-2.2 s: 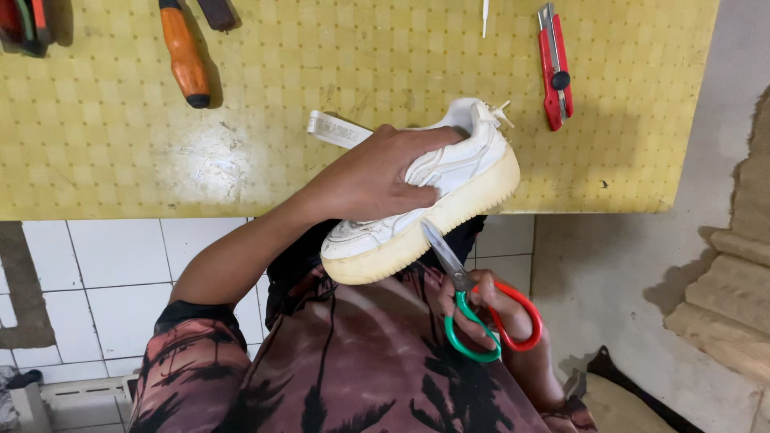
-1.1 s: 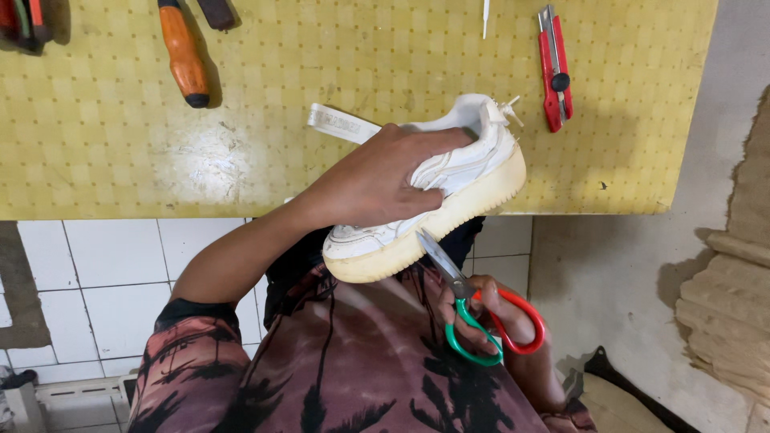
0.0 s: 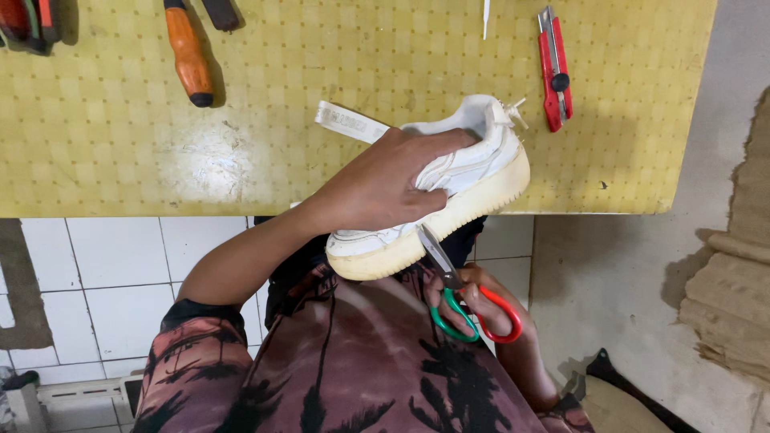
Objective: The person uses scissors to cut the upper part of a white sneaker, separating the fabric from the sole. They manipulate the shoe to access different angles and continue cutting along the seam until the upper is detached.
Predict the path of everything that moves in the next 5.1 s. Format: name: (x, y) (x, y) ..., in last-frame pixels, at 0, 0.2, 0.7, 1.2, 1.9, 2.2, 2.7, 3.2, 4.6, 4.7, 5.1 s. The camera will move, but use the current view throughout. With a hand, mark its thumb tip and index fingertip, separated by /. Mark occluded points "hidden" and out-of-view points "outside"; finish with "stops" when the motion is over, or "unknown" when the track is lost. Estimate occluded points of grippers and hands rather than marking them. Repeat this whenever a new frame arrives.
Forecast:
white sneaker with cream sole: (444, 188) (444, 188) (440, 180) (439, 158) (442, 163) (438, 155) (434, 158) (428, 152) (419, 201) (422, 202) (429, 207)
scissors with red and green handles: (458, 286) (463, 290) (465, 290) (458, 285) (460, 289) (442, 275) (444, 273) (488, 252) (462, 132) stops
left hand: (440, 199)/(477, 164) (441, 201)/(479, 165) (444, 190)/(477, 141) (437, 170)/(468, 124) (449, 181)/(480, 132) (438, 168)/(465, 117) (434, 173)/(464, 124) (421, 164)/(453, 104) (420, 211)/(443, 163) (420, 215)/(441, 174) (427, 221)/(452, 191)
right hand: (473, 295)/(434, 317) (483, 292)/(442, 325) (485, 308)/(443, 324) (483, 285)/(437, 321) (468, 293)/(444, 334) (455, 291)/(415, 304) (458, 289)/(424, 302) (503, 279)/(461, 273) (434, 211)/(493, 133) (438, 213)/(496, 131) (458, 216)/(498, 126)

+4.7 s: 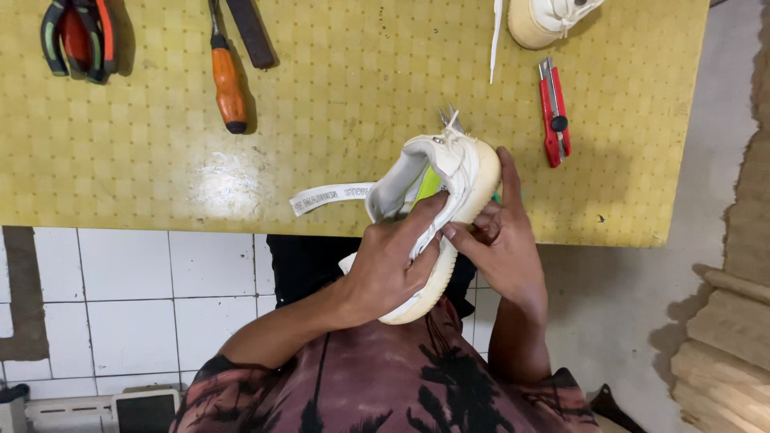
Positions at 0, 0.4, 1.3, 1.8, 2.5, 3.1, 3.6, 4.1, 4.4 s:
white sneaker with cream sole: (434, 226) (441, 230) (436, 246) (429, 251) (430, 256) (431, 258) (428, 258) (390, 186) (365, 188)
left hand: (433, 238)/(454, 200) (440, 243)/(464, 216) (434, 257)/(448, 236) (445, 244)/(436, 233) (447, 252)/(424, 249) (449, 254)/(419, 255) (436, 262)/(418, 260) (380, 204)/(375, 205) (399, 242)/(375, 199)
right hand: (448, 237)/(502, 164) (467, 240)/(505, 160) (460, 251)/(483, 169) (435, 273)/(472, 176) (449, 264)/(473, 180) (444, 251)/(471, 180) (453, 257)/(460, 198) (410, 281)/(450, 194) (428, 235)/(434, 192)

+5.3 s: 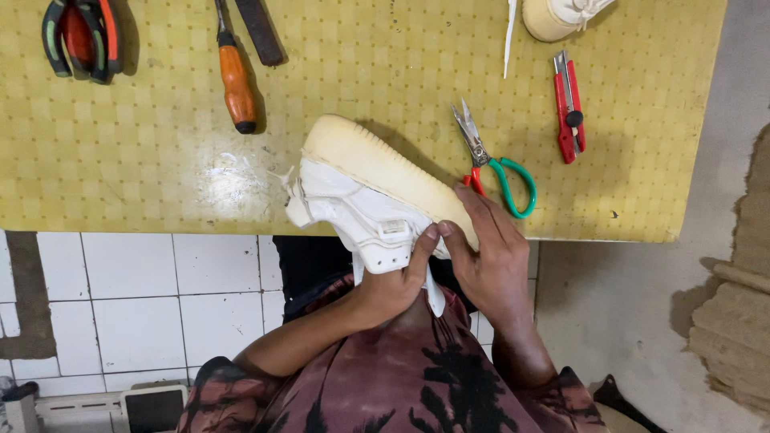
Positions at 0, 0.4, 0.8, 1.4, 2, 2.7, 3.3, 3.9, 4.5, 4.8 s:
white sneaker with cream sole: (377, 198) (392, 203) (404, 205) (413, 215) (401, 212) (395, 210) (393, 199) (398, 191) (394, 198) (400, 191)
left hand: (439, 233)/(436, 203) (459, 239)/(452, 217) (470, 244)/(460, 219) (473, 254)/(460, 226) (472, 243)/(455, 218) (478, 226)/(454, 249) (497, 220)/(475, 229) (503, 221)/(484, 219) (495, 229)/(479, 217) (493, 224)/(475, 220)
right hand: (444, 223)/(457, 197) (459, 226)/(470, 191) (480, 215)/(472, 186) (469, 233)/(484, 194) (475, 206)/(466, 180) (465, 229)/(477, 195) (480, 215)/(481, 178) (480, 227)/(481, 185) (484, 220)/(458, 188) (481, 217)/(478, 184)

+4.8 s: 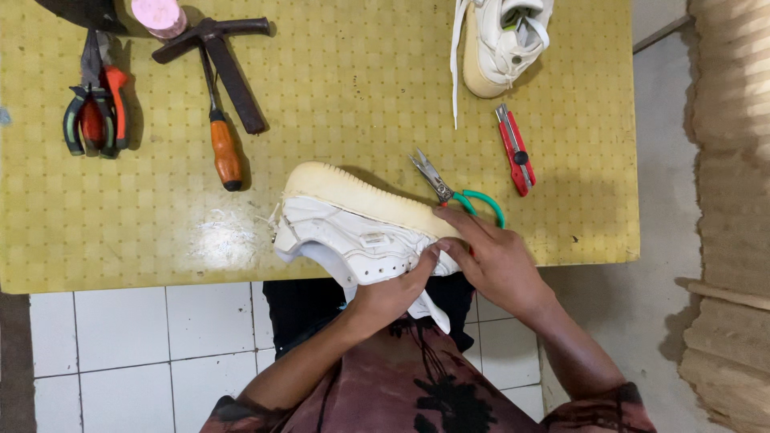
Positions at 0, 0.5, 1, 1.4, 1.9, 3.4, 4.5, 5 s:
white sneaker with cream sole: (369, 231) (369, 234) (365, 241) (367, 250) (367, 259) (371, 233) (385, 236) (387, 240)
left hand: (455, 254)/(438, 252) (466, 261)/(440, 242) (441, 256)/(421, 230) (449, 269)/(438, 244) (430, 305)/(439, 269) (375, 252)/(365, 220) (405, 272)/(395, 228) (404, 271)/(405, 236)
right hand: (443, 248)/(436, 219) (448, 244)/(446, 222) (451, 264)/(457, 217) (448, 276)/(457, 231) (444, 290)/(462, 232) (382, 270)/(408, 200) (410, 288)/(424, 198) (417, 280)/(427, 189)

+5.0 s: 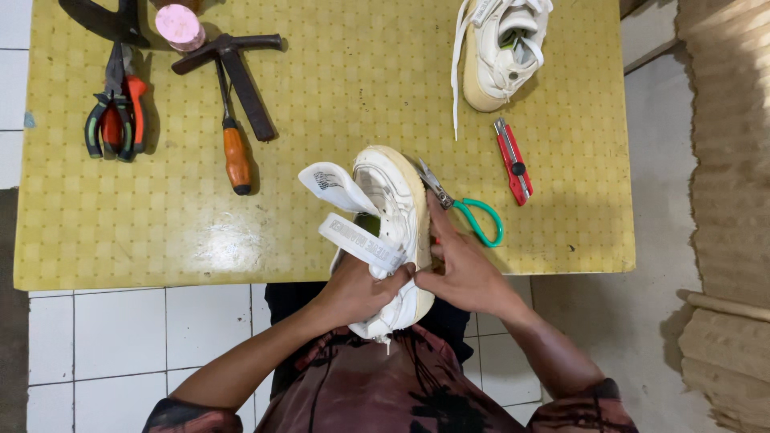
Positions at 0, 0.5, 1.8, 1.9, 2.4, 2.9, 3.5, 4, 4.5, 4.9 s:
white sneaker with cream sole: (390, 241) (391, 238) (390, 238) (387, 238) (377, 243) (377, 221) (387, 234) (393, 233) (396, 236) (396, 238)
left hand: (406, 271)/(407, 239) (409, 264)/(412, 231) (405, 261)/(405, 232) (401, 266)/(405, 238) (320, 215)/(269, 184) (393, 236)/(347, 159) (416, 230)/(371, 179) (422, 231)/(335, 163) (425, 234)/(341, 172) (428, 237)/(341, 175)
right hand: (419, 279)/(429, 192) (418, 272)/(421, 192) (419, 267)/(411, 193) (415, 268)/(411, 190) (401, 269)/(424, 199) (413, 255)/(436, 202) (420, 242)/(448, 199) (446, 224)/(445, 197) (452, 221)/(443, 194) (446, 225)/(440, 187)

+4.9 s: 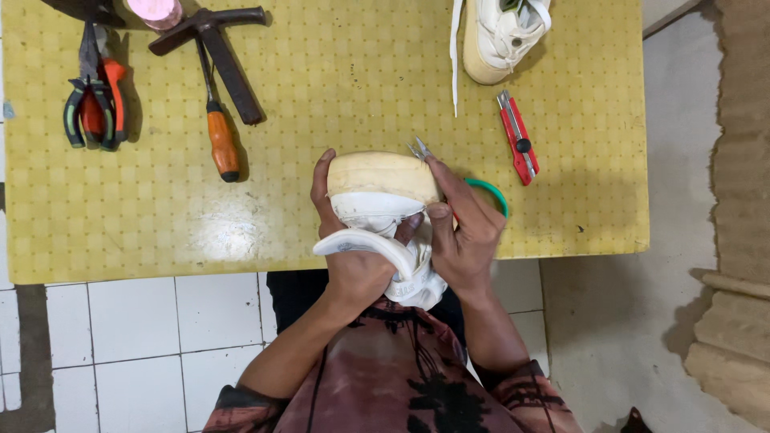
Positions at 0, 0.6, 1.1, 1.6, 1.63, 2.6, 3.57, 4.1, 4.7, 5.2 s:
white sneaker with cream sole: (385, 225) (388, 240) (394, 240) (385, 243) (384, 244) (409, 250) (395, 273) (395, 282) (401, 292) (400, 290)
left hand: (421, 222)/(325, 158) (422, 245)/(327, 177) (372, 224)/(340, 167) (422, 240)/(343, 153) (421, 237)/(346, 151) (434, 218)/(389, 178) (418, 241)/(385, 200) (407, 238)/(394, 224) (416, 247)/(399, 234) (415, 249)/(396, 233)
right hand: (437, 210)/(432, 169) (430, 235)/(436, 186) (450, 230)/(450, 182) (433, 231)/(438, 187) (433, 230)/(439, 186) (454, 208)/(439, 179) (438, 215)/(408, 197) (436, 232)/(411, 211) (426, 236)/(406, 217) (415, 234)/(400, 219)

